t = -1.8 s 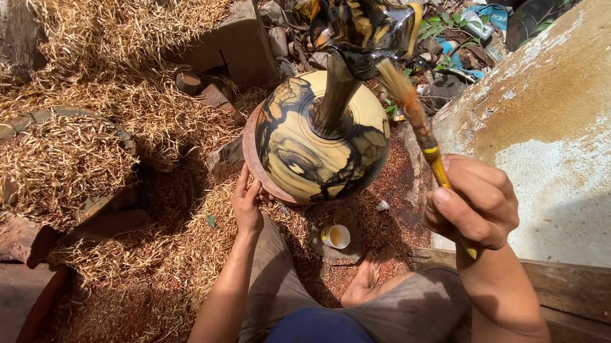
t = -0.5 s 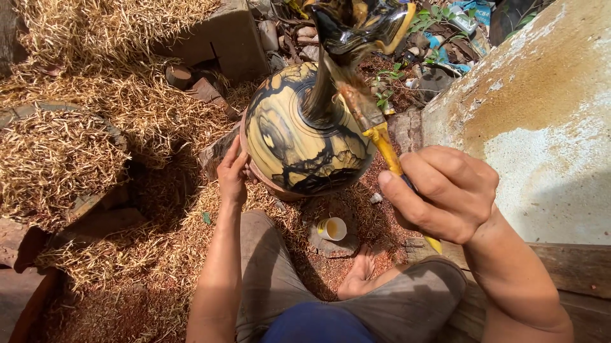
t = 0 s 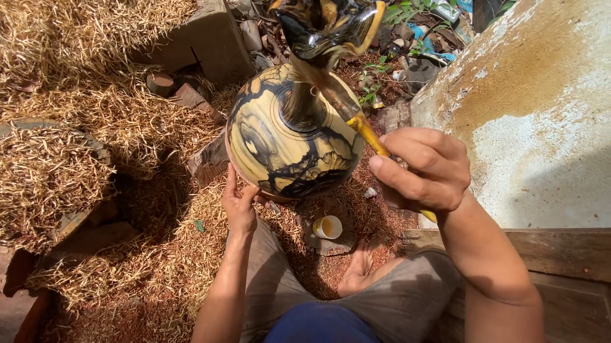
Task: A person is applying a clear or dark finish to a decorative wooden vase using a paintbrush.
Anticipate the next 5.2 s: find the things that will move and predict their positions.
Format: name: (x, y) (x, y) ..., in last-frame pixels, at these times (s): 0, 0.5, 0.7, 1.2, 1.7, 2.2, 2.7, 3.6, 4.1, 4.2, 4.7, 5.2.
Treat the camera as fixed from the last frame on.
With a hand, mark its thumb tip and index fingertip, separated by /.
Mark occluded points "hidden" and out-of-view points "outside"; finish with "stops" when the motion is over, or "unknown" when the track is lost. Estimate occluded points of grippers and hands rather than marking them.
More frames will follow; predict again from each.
yellow-handled paintbrush: (359, 124) (331, 137) (370, 126) (369, 134) (360, 125) (367, 137) (357, 127) (341, 116) (297, 130) (277, 149) (381, 108) (329, 174)
black and cream wooden vase: (299, 111) (289, 114) (288, 109) (283, 114) (274, 110) (281, 108) (286, 106) (282, 109) (271, 112) (269, 114) (287, 112) (292, 113)
round reddish wooden turntable: (272, 176) (279, 189) (281, 185) (279, 190) (301, 187) (304, 187) (305, 187) (302, 193) (291, 193) (293, 184) (296, 192) (283, 190)
left hand: (254, 184)/(230, 162) (236, 168)/(223, 147) (240, 179)/(232, 165) (253, 190)/(235, 168) (225, 158)/(234, 162) (240, 189)/(242, 169) (246, 192)/(239, 174) (245, 184)/(246, 167) (241, 181)/(248, 175) (240, 181)/(247, 175) (270, 194)/(252, 177) (276, 197)/(260, 180)
right hand: (369, 165)/(365, 169) (351, 170)/(350, 178) (362, 158)/(360, 169) (362, 166)/(362, 168) (369, 160)/(363, 171) (374, 160)/(371, 169) (392, 161)/(397, 164) (345, 132)/(337, 145) (291, 173)/(293, 180) (278, 182)/(279, 193) (392, 170)/(408, 156) (341, 218)/(342, 221)

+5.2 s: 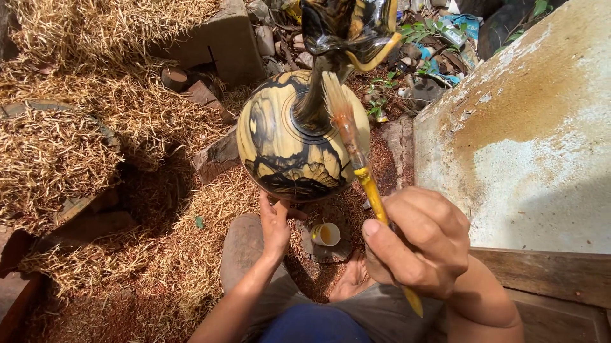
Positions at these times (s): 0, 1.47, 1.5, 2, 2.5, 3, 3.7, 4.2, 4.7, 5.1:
yellow-handled paintbrush: (363, 174) (394, 54) (396, 51) (332, 51) (313, 97) (335, 120) (377, 165) (441, 124) (505, 153) (443, 154)
black and cream wooden vase: (308, 116) (279, 74) (281, 73) (285, 79) (289, 83) (299, 87) (320, 112) (333, 113) (339, 113) (355, 106)
round reddish wooden turntable: (291, 191) (284, 158) (285, 159) (281, 166) (282, 167) (307, 174) (301, 182) (287, 167) (279, 149) (289, 141)
left hand: (284, 197)/(269, 179) (237, 162)/(225, 146) (238, 162)/(225, 146) (243, 167)/(223, 150) (269, 182)/(248, 166) (249, 162)/(248, 157) (281, 190)/(282, 187) (271, 173)/(272, 176) (289, 189)/(284, 193) (283, 178)/(279, 176)
right hand: (369, 218)/(375, 220) (385, 102)/(394, 92) (384, 98)/(392, 89) (336, 100)/(339, 91) (327, 141)/(319, 128) (353, 149)/(346, 150) (395, 182)/(384, 192) (439, 173)/(434, 171) (492, 193)/(489, 193) (445, 186)/(443, 189)

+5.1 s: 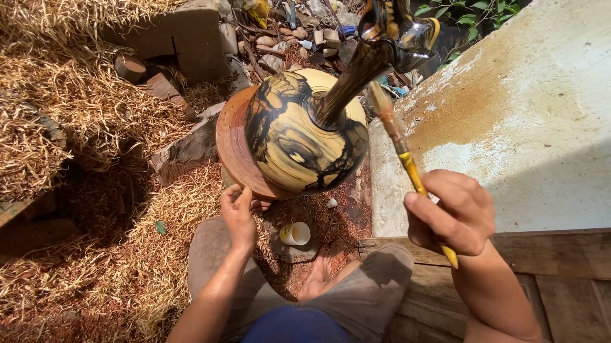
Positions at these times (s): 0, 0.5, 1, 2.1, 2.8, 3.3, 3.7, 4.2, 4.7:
yellow-handled paintbrush: (407, 160) (408, 141) (430, 143) (462, 110) (468, 105) (374, 99) (379, 105) (453, 108) (317, 250)
black and cream wooden vase: (317, 116) (320, 112) (330, 105) (328, 95) (301, 98) (299, 103) (298, 106) (290, 117) (273, 166)
round reddish wooden turntable: (253, 151) (253, 149) (262, 146) (261, 153) (265, 165) (257, 165) (255, 167) (248, 169) (264, 179)
left hand: (248, 188)/(243, 186) (237, 164)/(233, 165) (272, 184)/(259, 181) (235, 170)/(240, 178) (269, 207)/(268, 217) (230, 192)/(231, 203) (225, 187)/(227, 198) (205, 183)/(212, 189) (173, 201)/(180, 203)
right hand: (409, 188)/(409, 191) (409, 177)/(399, 174) (436, 166)/(424, 170) (457, 145)/(455, 145) (444, 136)/(441, 140) (381, 132)/(383, 131) (385, 144)/(383, 144) (455, 147)/(454, 136) (316, 250)/(315, 247)

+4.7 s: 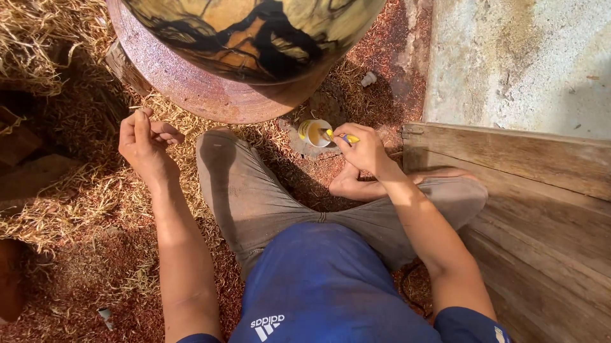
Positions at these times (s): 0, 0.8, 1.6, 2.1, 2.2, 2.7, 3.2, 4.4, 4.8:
yellow-handled paintbrush: (339, 137) (335, 141) outside outside outside outside outside outside (331, 3)
black and cream wooden vase: (258, 29) (258, 29) outside outside outside outside outside outside outside
round reddish wooden turntable: (220, 86) (220, 86) (202, 32) (197, 32) (191, 31) (186, 36) (184, 38) (196, 81) (226, 77)
left hand: (136, 113)/(149, 112) (175, 100)/(167, 86) (240, 86)/(165, 61) (177, 33)/outside (174, 46)/(151, 16) (214, 77)/(174, 43) (184, 56)/(147, 14) (182, 63)/(134, 23) (168, 29)/outside
right hand: (337, 138)/(336, 133) (337, 142)/(335, 140) outside (524, 38)/(540, 25) (562, 76)/(574, 58) (496, 10)/outside outside (481, 58)/(499, 71) (381, 59)/(371, 51)

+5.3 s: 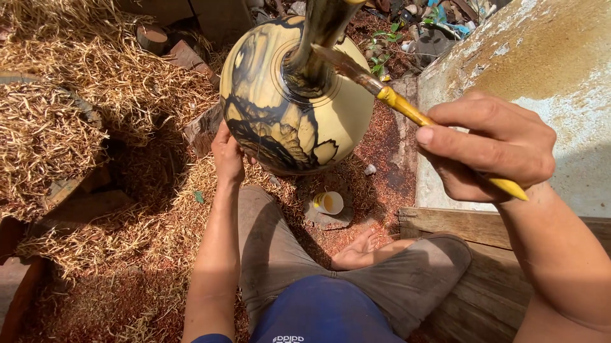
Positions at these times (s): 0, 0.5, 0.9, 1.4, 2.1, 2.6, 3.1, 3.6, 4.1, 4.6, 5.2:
yellow-handled paintbrush: (395, 101) (390, 79) (366, 98) (383, 70) (422, 44) (350, 106) (322, 163) (375, 62) (422, 47) (342, 117) (335, 132)
black and cream wooden vase: (301, 82) (302, 70) (301, 73) (303, 71) (302, 66) (302, 71) (301, 72) (299, 52) (301, 58) (302, 54) (296, 59)
round reddish wooden turntable: (291, 162) (312, 159) (313, 161) (313, 157) (309, 157) (314, 162) (309, 164) (300, 143) (288, 143) (288, 141) (301, 151)
left hand: (241, 128)/(237, 112) (241, 123)/(240, 107) (259, 149)/(236, 121) (245, 123)/(238, 97) (241, 120)/(240, 96) (251, 140)/(238, 115) (257, 147)/(234, 122) (254, 144)/(232, 128) (236, 139)/(225, 122) (254, 150)/(239, 135) (282, 171)/(279, 167)
right hand: (424, 129)/(424, 129) (402, 121)/(399, 121) (393, 133)/(381, 131) (399, 108)/(375, 114) (443, 57)/(442, 55) (381, 133)/(376, 129) (342, 199)/(332, 177) (385, 104)/(365, 111) (445, 49)/(446, 43) (372, 131)/(369, 130) (360, 146)/(361, 141)

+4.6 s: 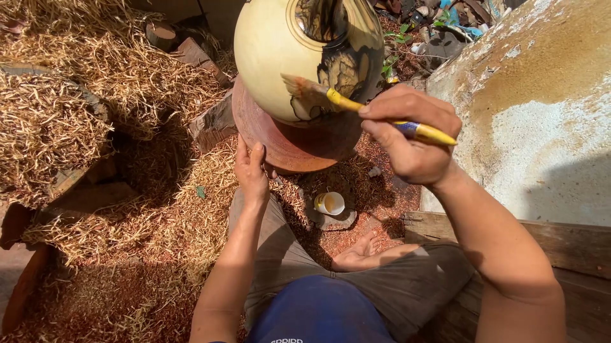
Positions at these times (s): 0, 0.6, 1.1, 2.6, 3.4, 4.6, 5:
yellow-handled paintbrush: (347, 104) (340, 118) (345, 140) (329, 190) (360, 212) (439, 181) (450, 126)
black and cream wooden vase: (309, 50) (303, 54) (321, 73) (325, 84) (316, 137) (316, 89) (309, 84)
round reddish wooden turntable: (294, 135) (306, 146) (312, 159) (285, 154) (309, 174) (283, 161) (281, 164)
left hand: (260, 143)/(246, 128) (287, 164)/(284, 161) (294, 162)/(291, 165) (291, 164)/(293, 171) (245, 169)/(254, 173) (253, 143)/(257, 149) (254, 145)/(254, 146)
right hand: (376, 118)/(374, 117) (365, 132)/(366, 127) (367, 169)/(358, 158) (352, 212)/(355, 208) (357, 210)/(358, 209) (472, 187)/(469, 189) (463, 126)/(472, 122)

